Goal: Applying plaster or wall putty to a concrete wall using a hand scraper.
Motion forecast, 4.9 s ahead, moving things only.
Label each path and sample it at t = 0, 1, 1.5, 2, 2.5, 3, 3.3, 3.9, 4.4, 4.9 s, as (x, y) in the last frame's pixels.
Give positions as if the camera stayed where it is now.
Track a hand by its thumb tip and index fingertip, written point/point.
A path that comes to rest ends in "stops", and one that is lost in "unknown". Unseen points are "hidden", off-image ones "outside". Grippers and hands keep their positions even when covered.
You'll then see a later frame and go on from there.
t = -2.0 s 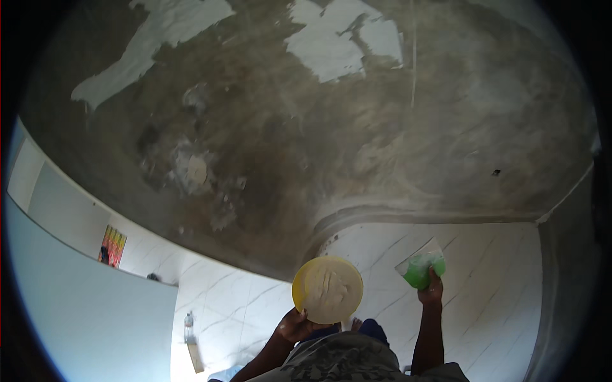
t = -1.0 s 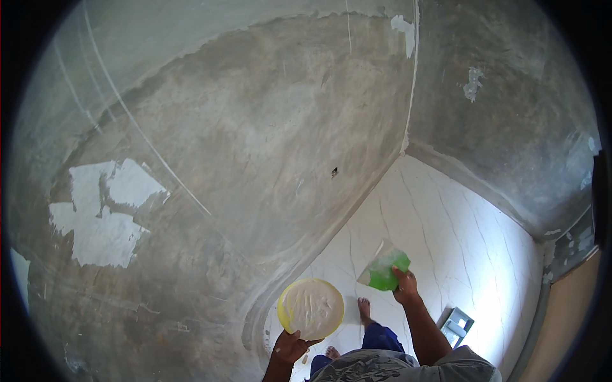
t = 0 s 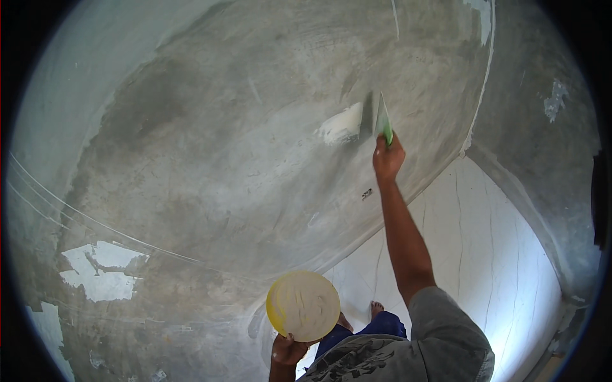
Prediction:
yellow bowl of putty: (303, 306) (284, 297) (279, 282) (274, 288) (273, 282) (268, 290) (260, 294) stops
green plastic scraper: (383, 121) (378, 103) (366, 163) (380, 154) (358, 173) (376, 153) (320, 193) (322, 211) stops
left hand: (291, 335)/(303, 313) (270, 323)/(284, 303) (265, 307)/(279, 289) (259, 312)/(274, 295) (259, 306)/(273, 290) (253, 315)/(267, 297) (247, 318)/(259, 301) (245, 314)/(256, 298) stops
right hand: (373, 142)/(375, 135) (375, 115)/(377, 117) (358, 175)/(360, 168) (375, 165)/(375, 169) (351, 186)/(357, 178) (370, 161)/(370, 166) (329, 208)/(326, 192) (326, 213)/(330, 205) (323, 219)/(326, 210) (317, 219)/(322, 213)

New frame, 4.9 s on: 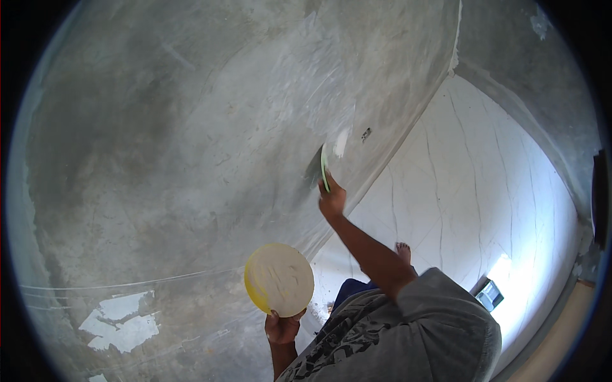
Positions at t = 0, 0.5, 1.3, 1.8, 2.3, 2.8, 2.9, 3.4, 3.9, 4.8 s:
yellow bowl of putty: (279, 280) (284, 268) (345, 235) (351, 236) (352, 228) (353, 235) (351, 231) (345, 197) (298, 240) (293, 248)
green plastic scraper: (324, 167) (327, 178) (372, 201) (368, 242) (395, 238) (392, 221) (394, 211) (417, 123) (340, 145) (390, 110)
left hand: (272, 310)/(279, 287) (276, 297)/(284, 275) (337, 264)/(343, 242) (343, 262)/(350, 241) (353, 257)/(354, 237) (348, 265)/(353, 243) (345, 261)/(351, 240) (336, 230)/(343, 207) (291, 274)/(302, 248) (279, 288)/(290, 264)
right hand: (324, 175)/(327, 166) (329, 187)/(331, 178) (376, 198)/(371, 176) (375, 240)/(363, 222) (392, 234)/(381, 217) (395, 217)/(383, 197) (400, 206)/(389, 185) (421, 120)/(418, 109) (339, 157)/(344, 143) (377, 118)/(377, 122)

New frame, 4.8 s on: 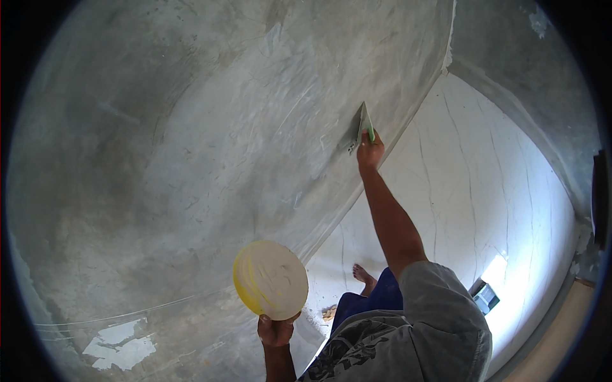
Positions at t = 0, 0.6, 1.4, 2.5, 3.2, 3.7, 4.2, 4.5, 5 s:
yellow bowl of putty: (271, 279) (263, 296) (270, 294) (284, 288) (282, 292) (289, 277) (293, 277) (293, 280) (300, 282)
green plastic scraper: (366, 124) (360, 135) (376, 102) (375, 130) (364, 139) (390, 102) (393, 95) (368, 119) (374, 96)
left hand: (259, 318)/(269, 293) (256, 330)/(263, 306) (262, 332)/(269, 307) (277, 330)/(281, 305) (275, 330)/(282, 306) (279, 317)/(287, 290) (281, 316)/(291, 289) (283, 317)/(290, 291) (292, 320)/(298, 292)
right hand: (352, 134)/(353, 137) (356, 140)/(356, 137) (368, 116)/(371, 113) (365, 140)/(365, 142) (360, 145)/(360, 141) (384, 112)/(386, 110) (392, 100)/(392, 105) (363, 126)/(363, 126) (370, 108)/(375, 102)

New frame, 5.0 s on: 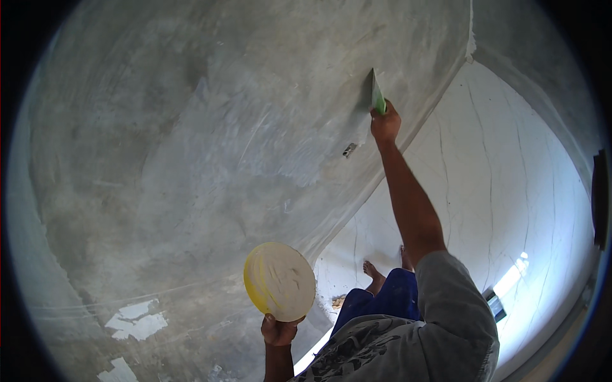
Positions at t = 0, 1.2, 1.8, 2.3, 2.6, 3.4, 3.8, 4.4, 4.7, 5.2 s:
yellow bowl of putty: (279, 282) (312, 291) (307, 304) (301, 291) (296, 286) (289, 272) (277, 260) (272, 266) (271, 267) (259, 284)
green plastic scraper: (377, 95) (308, 283) (345, 297) (330, 306) (324, 295) (307, 278) (279, 247) (198, 37) (224, 83) (178, 43)
left hand: (265, 314)/(278, 290) (299, 312)/(313, 292) (296, 318)/(310, 305) (292, 310)/(309, 294) (287, 306)/(301, 290) (274, 289)/(293, 274) (263, 278)/(278, 261) (261, 291)/(276, 268) (262, 293)/(275, 270) (253, 306)/(264, 284)
right hand: (372, 109)/(378, 101) (321, 285)/(305, 271) (338, 294)/(330, 272) (327, 303)/(327, 285) (329, 293)/(330, 280) (314, 281)/(317, 263) (283, 253)/(286, 230) (224, 75)/(217, 53) (242, 108)/(229, 89) (186, 59)/(188, 40)

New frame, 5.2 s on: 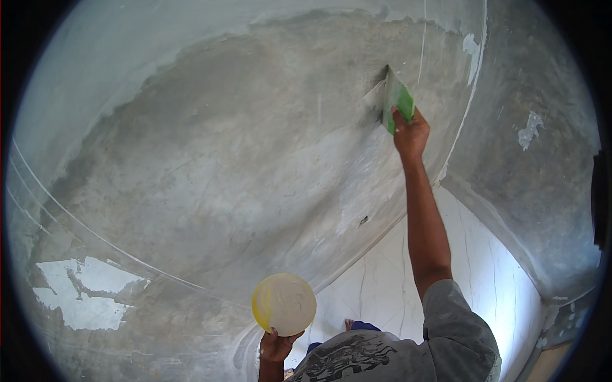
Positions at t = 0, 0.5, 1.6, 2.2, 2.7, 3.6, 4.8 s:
yellow bowl of putty: (284, 305) (262, 310) (262, 317) (267, 315) (235, 344) (258, 336) hidden
green plastic scraper: (397, 99) (320, 141) (373, 66) (294, 59) (352, 50) (427, 59) (364, 101)
left hand: (274, 327)/(283, 309) (250, 332)/(263, 314) (255, 340)/(263, 321) (258, 339)/(269, 318) (232, 367)/(239, 347) (258, 358)/(263, 343) unknown
right hand: (396, 109)/(400, 103) (329, 150)/(336, 138) (370, 74)/(376, 69) (295, 102)/(300, 84) (351, 63)/(362, 60) (431, 57)/(431, 57) (373, 114)/(370, 103)

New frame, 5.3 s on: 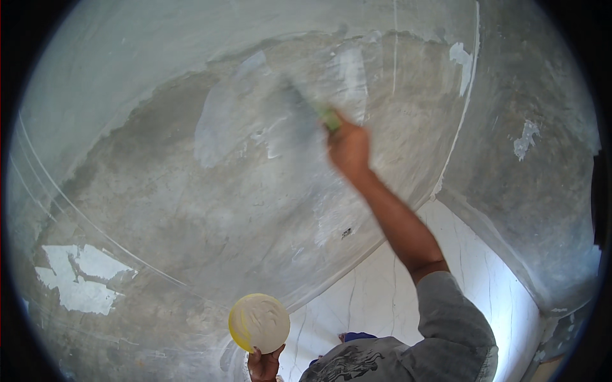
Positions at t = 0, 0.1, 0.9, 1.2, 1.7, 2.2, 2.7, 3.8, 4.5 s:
yellow bowl of putty: (259, 324) (258, 323) (272, 295) (270, 307) (261, 330) (276, 302) (277, 315) (296, 374) (347, 380)
green plastic scraper: (318, 109) (408, 64) (391, 137) (306, 177) (363, 138) (364, 150) (382, 132) (336, 295) (379, 307)
left hand: (254, 347)/(258, 330) (254, 347)/(258, 329) (262, 320)/(268, 303) (263, 330)/(270, 312) (259, 354)/(261, 336) (270, 329)/(274, 310) (276, 340)/(278, 321) outside/(304, 378) outside
right hand: (332, 117)/(335, 107) (397, 74)/(400, 78) (383, 145)/(384, 138) (331, 187)/(328, 167) (357, 151)/(360, 145) (359, 168)/(362, 161) (378, 151)/(379, 148) (339, 288)/(332, 287) (388, 300)/(375, 298)

